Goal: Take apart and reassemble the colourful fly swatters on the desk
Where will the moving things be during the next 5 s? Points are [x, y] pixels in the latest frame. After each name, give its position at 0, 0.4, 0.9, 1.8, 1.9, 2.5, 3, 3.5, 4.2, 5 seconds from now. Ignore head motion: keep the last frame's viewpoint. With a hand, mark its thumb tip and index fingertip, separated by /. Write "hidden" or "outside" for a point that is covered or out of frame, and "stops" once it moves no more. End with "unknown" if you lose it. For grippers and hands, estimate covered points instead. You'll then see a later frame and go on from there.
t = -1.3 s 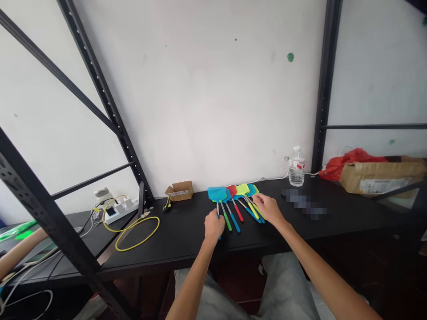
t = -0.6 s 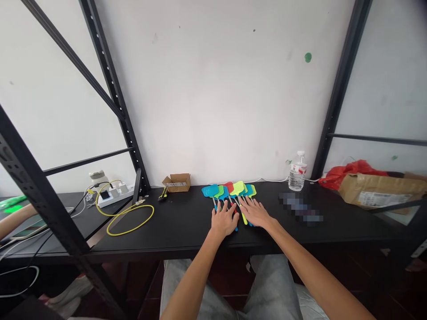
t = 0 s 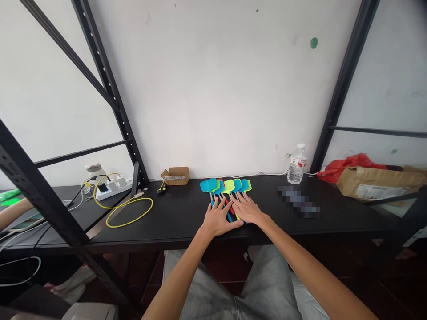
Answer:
blue fly swatter: [211, 196] [202, 199] [183, 200] [177, 203] stops
green fly swatter: [220, 193] [211, 194] [189, 197] [183, 205] stops
red fly swatter: [230, 200] [214, 200] [192, 200] [189, 203] stops
yellow swatter head: [248, 185] [236, 188] [215, 189] [214, 190] [214, 191] [230, 185] [266, 170] [291, 165] [258, 181] [240, 181]
yellow swatter grip: hidden hidden hidden [212, 222] [214, 222] [234, 219] [258, 210] [274, 226] [235, 202] hidden
metal swatter rod: hidden hidden hidden [208, 205] [210, 205] [230, 200] [261, 193] [281, 190] [272, 219] [261, 228]
blue swatter head: [244, 185] [233, 188] [213, 189] stops
yellow swatter head: [229, 186] [220, 189] [201, 189] stops
left hand: [241, 222]/[232, 201] [228, 228]/[221, 206] [200, 232]/[197, 209] [215, 232]/[213, 211] [214, 233]/[212, 212] [211, 226]/[210, 214] [258, 214]/[258, 226] [269, 224]/[272, 244] [236, 204]/[231, 202] [239, 188]/[248, 192]
right hand: [233, 204]/[231, 195] [220, 209]/[220, 199] [195, 212]/[199, 201] [212, 208]/[216, 207] [213, 210]/[216, 208] [229, 204]/[232, 210] [260, 186]/[257, 191] [279, 179]/[281, 180] [259, 194]/[257, 197] [245, 196]/[249, 206]

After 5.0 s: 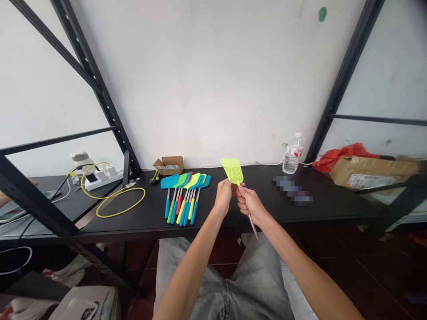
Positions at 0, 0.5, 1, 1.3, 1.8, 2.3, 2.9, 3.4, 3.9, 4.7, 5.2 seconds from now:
yellow swatter head: [232, 170] [228, 159] [245, 168] [248, 173] [257, 186] [258, 185] [259, 188] stops
metal swatter rod: [250, 218] [258, 217] [255, 207] [254, 201] [251, 193] stops
blue swatter head: [206, 180] [206, 180] [206, 180] [206, 180] [206, 180] [209, 172] [236, 162] [250, 144] [263, 152] [220, 172] [194, 164]
blue swatter grip: [194, 213] [194, 213] [194, 213] [194, 213] hidden hidden hidden [236, 193] [237, 204] [222, 198] [215, 195]
metal swatter rod: hidden hidden hidden hidden hidden [204, 187] [231, 179] [241, 167] [248, 170] [248, 210] [245, 218]
left hand: [231, 177]/[241, 181] [231, 161]/[234, 163] [242, 172]/[241, 171] [248, 178]/[244, 178] [200, 201]/[192, 203] [202, 196]/[197, 201] [230, 191]/[231, 191] [231, 198]/[226, 203] [230, 201]/[230, 220] [228, 180]/[228, 189] [200, 167]/[201, 176]
right hand: [238, 184]/[241, 194] [248, 188]/[248, 195] [230, 187]/[231, 186] [255, 176]/[252, 175] [264, 185]/[266, 179] [251, 183]/[247, 185] [230, 181]/[229, 189] [241, 168]/[240, 175] [247, 161]/[247, 170] [229, 185]/[231, 193] [227, 187]/[228, 196]

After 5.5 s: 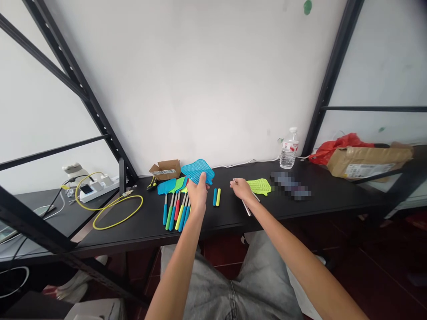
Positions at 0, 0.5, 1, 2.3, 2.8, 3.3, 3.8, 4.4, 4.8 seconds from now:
blue swatter head: [198, 172] [234, 178] [255, 184] [259, 187] stops
metal swatter rod: [244, 202] [249, 192] stops
yellow swatter head: [199, 182] [199, 182] [199, 182] [229, 159] [234, 159] [216, 171] [219, 167] [220, 172] [256, 179]
yellow swatter grip: [191, 213] [191, 213] hidden [224, 196] [206, 197] [209, 198] stops
metal swatter rod: hidden hidden hidden [222, 181] [242, 191] [238, 214] [237, 198] [237, 187] [241, 193]
left hand: [205, 172]/[206, 181] [234, 184]/[233, 187] [195, 208]/[190, 213] unknown
right hand: [232, 182]/[231, 185] [247, 177]/[246, 175] [266, 178]/[267, 177] [227, 171]/[223, 182] [241, 170]/[238, 171] [225, 185]/[228, 198] unknown

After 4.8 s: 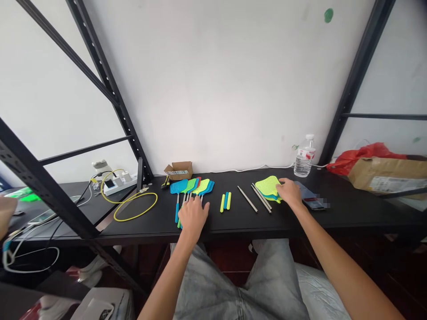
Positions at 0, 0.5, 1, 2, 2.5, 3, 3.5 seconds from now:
blue swatter head: [209, 187] [211, 184] [247, 166] [221, 183] [192, 169] [234, 185] [267, 190]
metal swatter rod: hidden hidden [244, 191] [252, 227] [255, 211] [231, 200] [231, 200]
left hand: [209, 204]/[204, 206] [204, 210]/[200, 215] [239, 212]/[238, 214] [229, 188]/[223, 201] [201, 174]/[202, 186] [238, 190]/[239, 200] [200, 213]/[194, 214]
right hand: [277, 186]/[278, 181] [269, 184]/[267, 184] [245, 178]/[243, 187] [226, 196]/[227, 207] [241, 192]/[238, 199] [247, 183]/[246, 180] [277, 186]/[279, 185]

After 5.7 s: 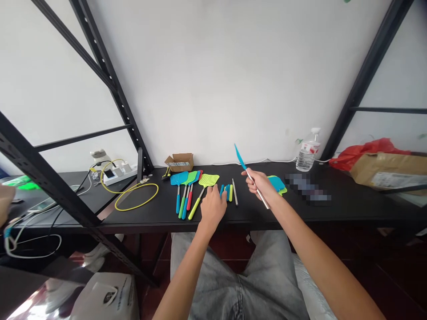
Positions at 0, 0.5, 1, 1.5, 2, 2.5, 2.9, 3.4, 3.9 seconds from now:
blue swatter head: [240, 157] [192, 161] [228, 173] [269, 181] [273, 181] stops
metal swatter rod: [258, 190] [247, 220] [241, 193] stops
yellow swatter head: [209, 180] [209, 180] [209, 180] [209, 180] [227, 160] [244, 161] [264, 155] [247, 163] [247, 166]
yellow swatter grip: [194, 209] [194, 209] [194, 209] [194, 209] [215, 193] [238, 194] [242, 209] [231, 200] hidden
metal swatter rod: [202, 192] [202, 192] [202, 192] [202, 192] [216, 181] [239, 179] [247, 186] [258, 199] [259, 203]
left hand: [226, 190]/[221, 186] [203, 166]/[211, 172] [233, 178]/[237, 195] [200, 199]/[194, 200] [214, 196]/[210, 201] unknown
right hand: [245, 169]/[243, 174] [233, 187]/[231, 198] [240, 178]/[238, 182] [282, 179]/[281, 176] [246, 176]/[241, 181] [238, 174]/[239, 180] [254, 162]/[252, 169] [248, 174]/[247, 180] [248, 178]/[247, 184]

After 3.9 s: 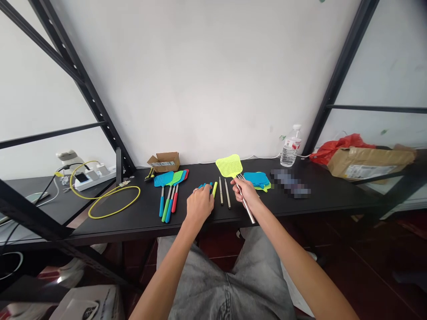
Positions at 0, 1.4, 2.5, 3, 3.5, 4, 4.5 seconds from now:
red fly swatter: [177, 190] [177, 190] [177, 190] [177, 190] [181, 189] [221, 174] [228, 174]
yellow swatter head: [229, 166] hidden [240, 167] [253, 178] [253, 177] [257, 176] [257, 176]
metal swatter rod: [245, 202] [246, 197] [245, 191] [245, 191] [245, 191] [245, 191] hidden
right hand: [233, 178]/[233, 184] [235, 179]/[234, 185] [250, 170]/[251, 168] [264, 178]/[264, 176] [261, 173]/[259, 173] [221, 171]/[217, 176] [226, 171]/[228, 175]

